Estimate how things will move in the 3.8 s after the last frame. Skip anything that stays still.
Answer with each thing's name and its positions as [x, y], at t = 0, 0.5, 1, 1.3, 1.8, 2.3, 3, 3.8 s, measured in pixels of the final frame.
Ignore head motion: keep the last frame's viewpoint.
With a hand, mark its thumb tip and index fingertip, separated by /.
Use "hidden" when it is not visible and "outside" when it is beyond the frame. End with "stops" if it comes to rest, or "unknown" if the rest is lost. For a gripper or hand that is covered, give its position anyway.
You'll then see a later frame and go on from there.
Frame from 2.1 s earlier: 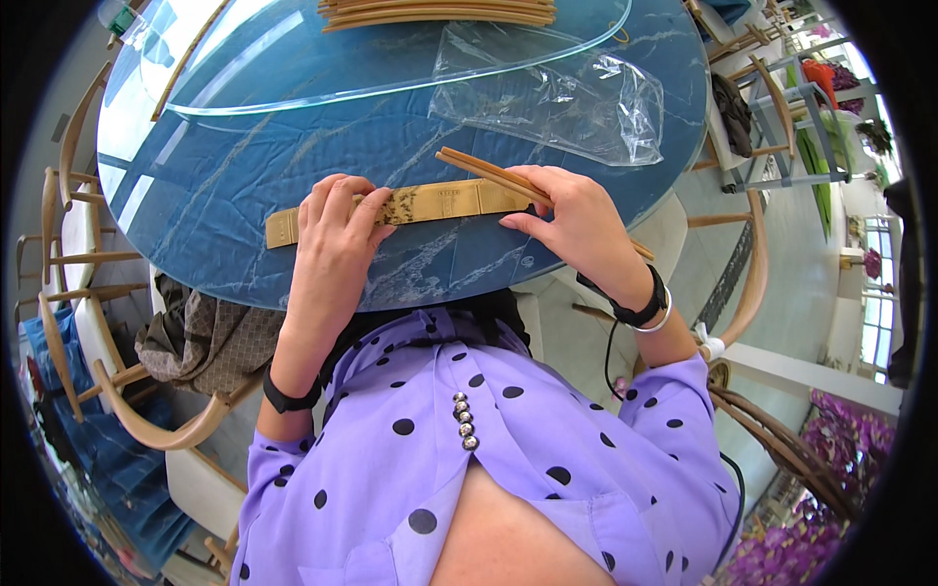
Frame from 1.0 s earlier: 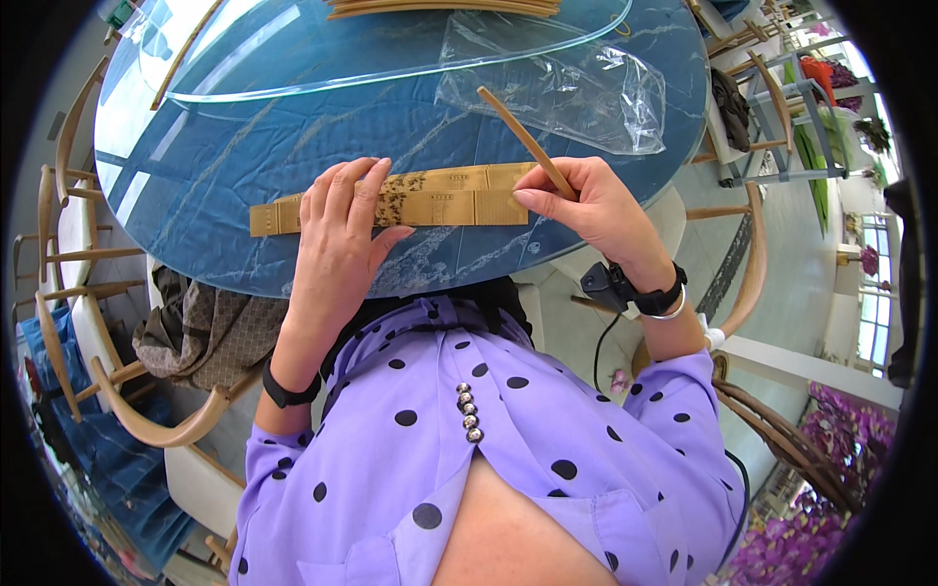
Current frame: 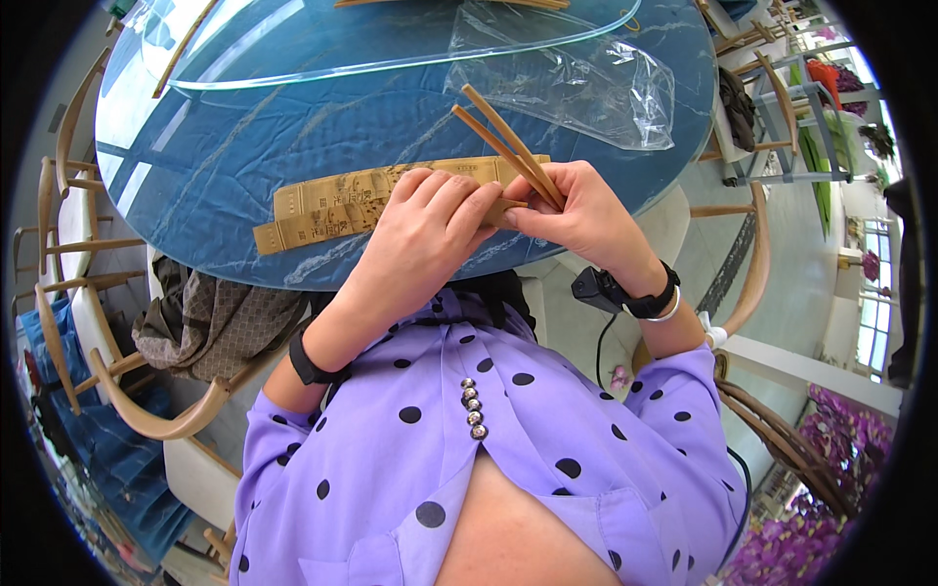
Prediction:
gold paper chopstick sleeve: [372, 218] [367, 205] [369, 202] [356, 194] [343, 192] [346, 187] [326, 159] [320, 157]
pair of wooden chopsticks: [551, 198] [546, 198] [552, 202] [574, 188] [608, 205] [608, 204] [529, 213] [511, 221]
left hand: [487, 232]/[495, 189] [486, 230]/[489, 191] [489, 232]/[492, 195] [466, 223]/[471, 174] [461, 212]/[461, 161] [466, 202]/[453, 152] [398, 180]/[420, 210] [378, 165]/[414, 190]
right hand: [505, 218]/[502, 204] [499, 214]/[501, 208] [503, 217]/[504, 207] [542, 204]/[550, 199] [567, 214]/[593, 189] [553, 214]/[578, 187] [485, 220]/[506, 189] [467, 232]/[483, 197]

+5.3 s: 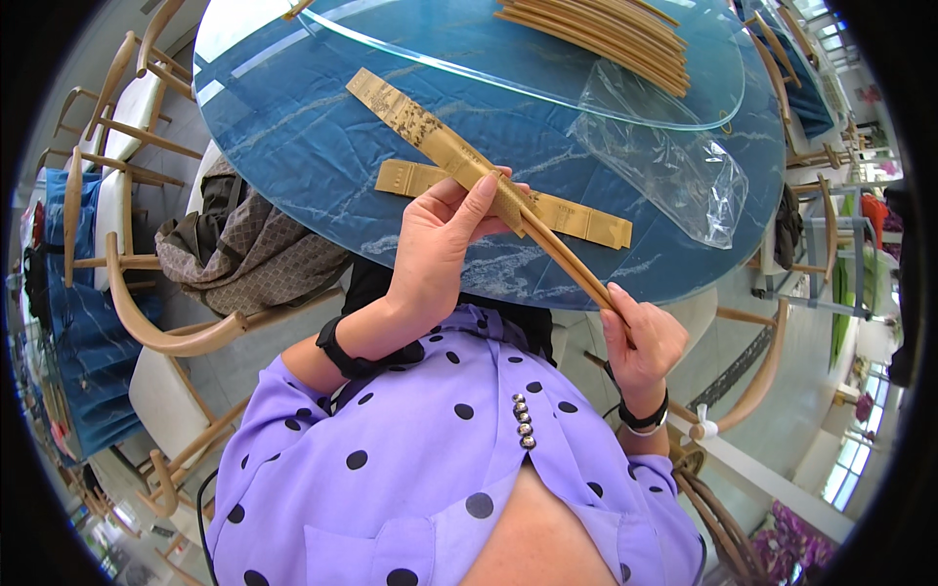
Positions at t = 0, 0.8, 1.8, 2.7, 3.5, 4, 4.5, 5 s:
gold paper chopstick sleeve: [444, 146] [457, 156] [481, 184] [493, 191] [467, 185] [486, 187] [488, 194] [481, 189]
pair of wooden chopsticks: [560, 253] [560, 258] [552, 247] [552, 246] [539, 243] [532, 222] [517, 215] [502, 209]
left hand: [481, 174]/[507, 172] [479, 168]/[501, 163] [459, 158]/[487, 154] [456, 155]/[486, 154] [412, 140]/[446, 138] [436, 143]/[470, 137] [431, 139]/[468, 142] [410, 125]/[448, 126]
right hand: [601, 306]/[614, 285] [601, 309]/[614, 291] [596, 301]/[611, 284] [589, 300]/[625, 264] [593, 299]/[613, 301] [618, 294]/[620, 315] unknown

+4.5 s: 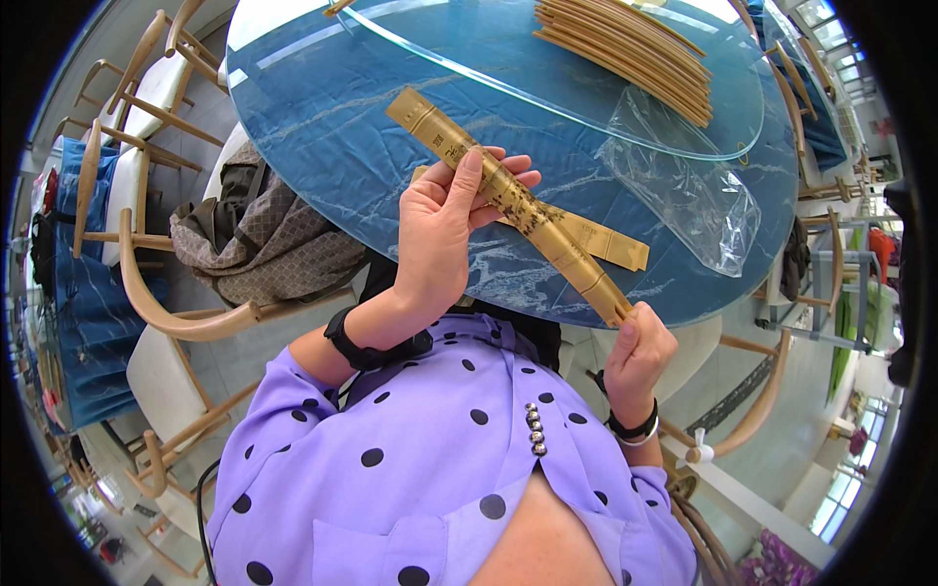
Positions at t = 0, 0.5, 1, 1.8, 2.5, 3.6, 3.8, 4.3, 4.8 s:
gold paper chopstick sleeve: [520, 208] [514, 202] [520, 202] [489, 196] [473, 188] [481, 171] [485, 181] [483, 168] [498, 175]
pair of wooden chopsticks: [543, 231] [529, 223] [523, 212] hidden hidden hidden hidden hidden hidden
left hand: [471, 150]/[505, 156] [453, 134]/[487, 139] [465, 144]/[502, 150] [465, 137]/[495, 142] [455, 134]/[488, 140] [485, 151]/[509, 149] [484, 144]/[507, 143] [485, 151]/[508, 142] [491, 137]/[515, 133]

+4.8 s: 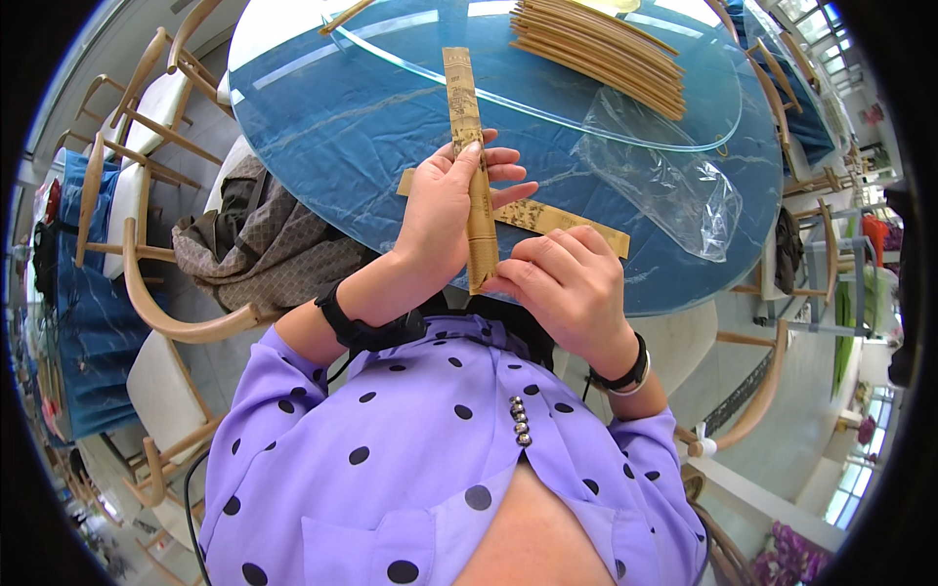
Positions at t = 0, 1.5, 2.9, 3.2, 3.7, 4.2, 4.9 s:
gold paper chopstick sleeve: [475, 168] outside [390, 1] stops
pair of wooden chopsticks: hidden hidden [561, 152] [574, 279] [594, 301] [666, 273] [643, 255]
left hand: [469, 138]/[492, 134] [372, 0]/outside [444, 185]/[431, 120] [473, 193]/[510, 177] [532, 233]/[562, 216] [517, 229]/[528, 196] [496, 236]/[511, 205]
right hand: [494, 284]/[512, 269] [605, 138]/[614, 125] [600, 168]/[595, 153] [555, 293]/[569, 260] [554, 303]/[593, 299] [642, 256]/[656, 272] [619, 240]/[594, 259]

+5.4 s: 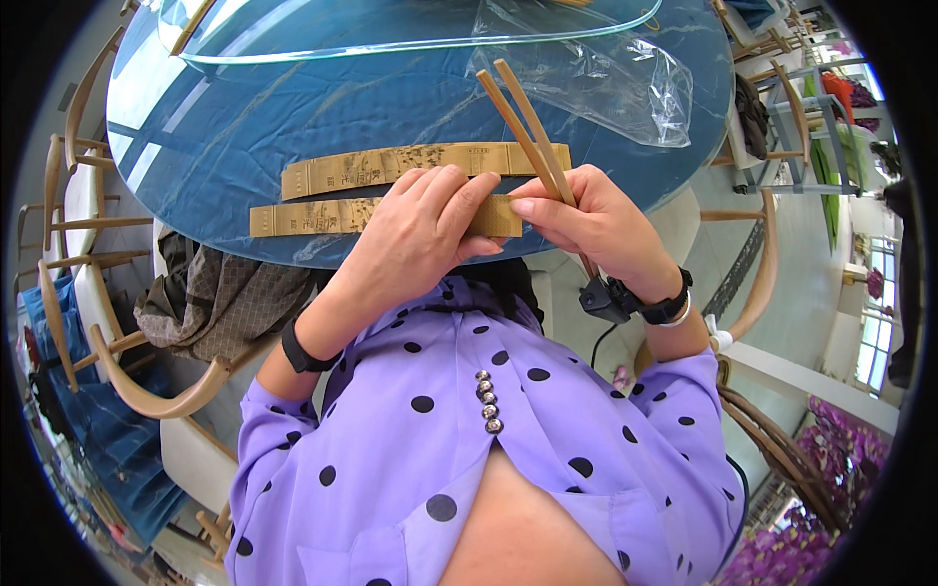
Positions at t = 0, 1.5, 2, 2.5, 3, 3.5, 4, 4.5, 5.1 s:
gold paper chopstick sleeve: [375, 215] [368, 219] [351, 209] [345, 218] [343, 209] [342, 208] [343, 211] [343, 208] [352, 211]
pair of wooden chopsticks: [558, 190] [543, 215] [605, 204] [618, 213] [614, 201] [618, 203] [603, 210] [601, 218] [589, 224]
left hand: [496, 257]/[490, 169] [492, 260]/[485, 214] [476, 239]/[466, 186] [475, 231]/[458, 185] [476, 229]/[447, 186] [475, 228]/[443, 186] [480, 241]/[465, 188] [476, 241]/[456, 198] [478, 251]/[463, 204]
right hand: [518, 206]/[506, 226] [497, 239]/[499, 239] [556, 211]/[585, 209] [570, 219]/[605, 190] [571, 221]/[596, 190] [575, 214]/[610, 199] [561, 220]/[592, 208] [560, 226]/[584, 217] [558, 225]/[574, 225]

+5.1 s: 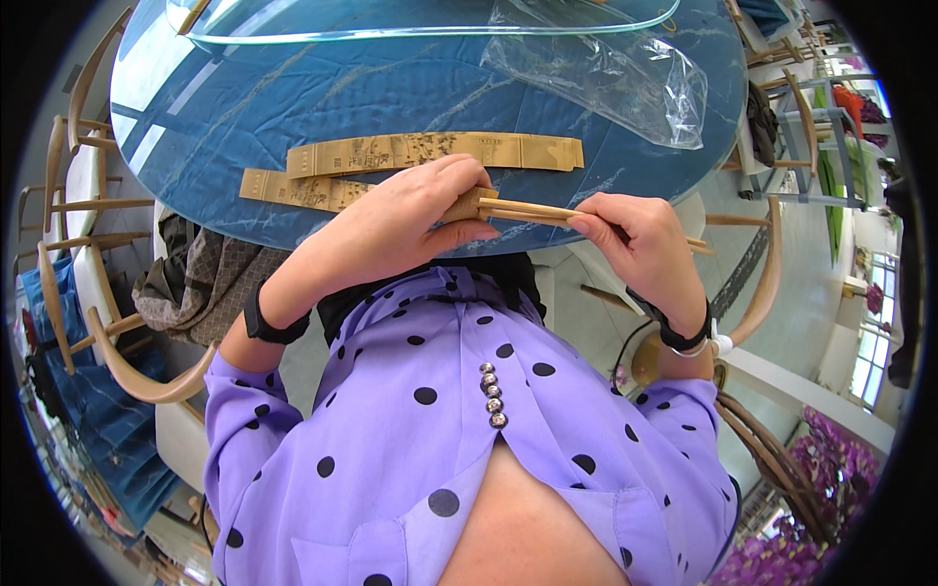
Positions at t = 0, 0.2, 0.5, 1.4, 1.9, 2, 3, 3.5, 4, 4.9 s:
gold paper chopstick sleeve: [359, 196] [360, 195] [351, 194] [377, 180] [384, 193] [383, 194] [386, 180] [375, 176] [371, 174] [338, 119]
pair of wooden chopsticks: [601, 221] [602, 217] [601, 217] [577, 213] [563, 213] [559, 212] [571, 196] [610, 200] [624, 215] [536, 201]
left hand: [487, 243]/[474, 194] [488, 236]/[475, 192] [480, 233]/[472, 197] [502, 235]/[505, 179] [495, 252]/[505, 201] [493, 248]/[505, 201] [495, 219]/[507, 189] [487, 206]/[493, 174] [488, 200]/[491, 165] [386, 145]/[415, 186]
right hand: [570, 221]/[585, 222] [570, 217]/[587, 218] [566, 221]/[587, 217] [525, 216]/[520, 204] [511, 233]/[510, 221] [508, 233]/[509, 221] [513, 215]/[526, 209] [567, 215]/[594, 198] [575, 220]/[609, 208] [483, 204]/[519, 201]

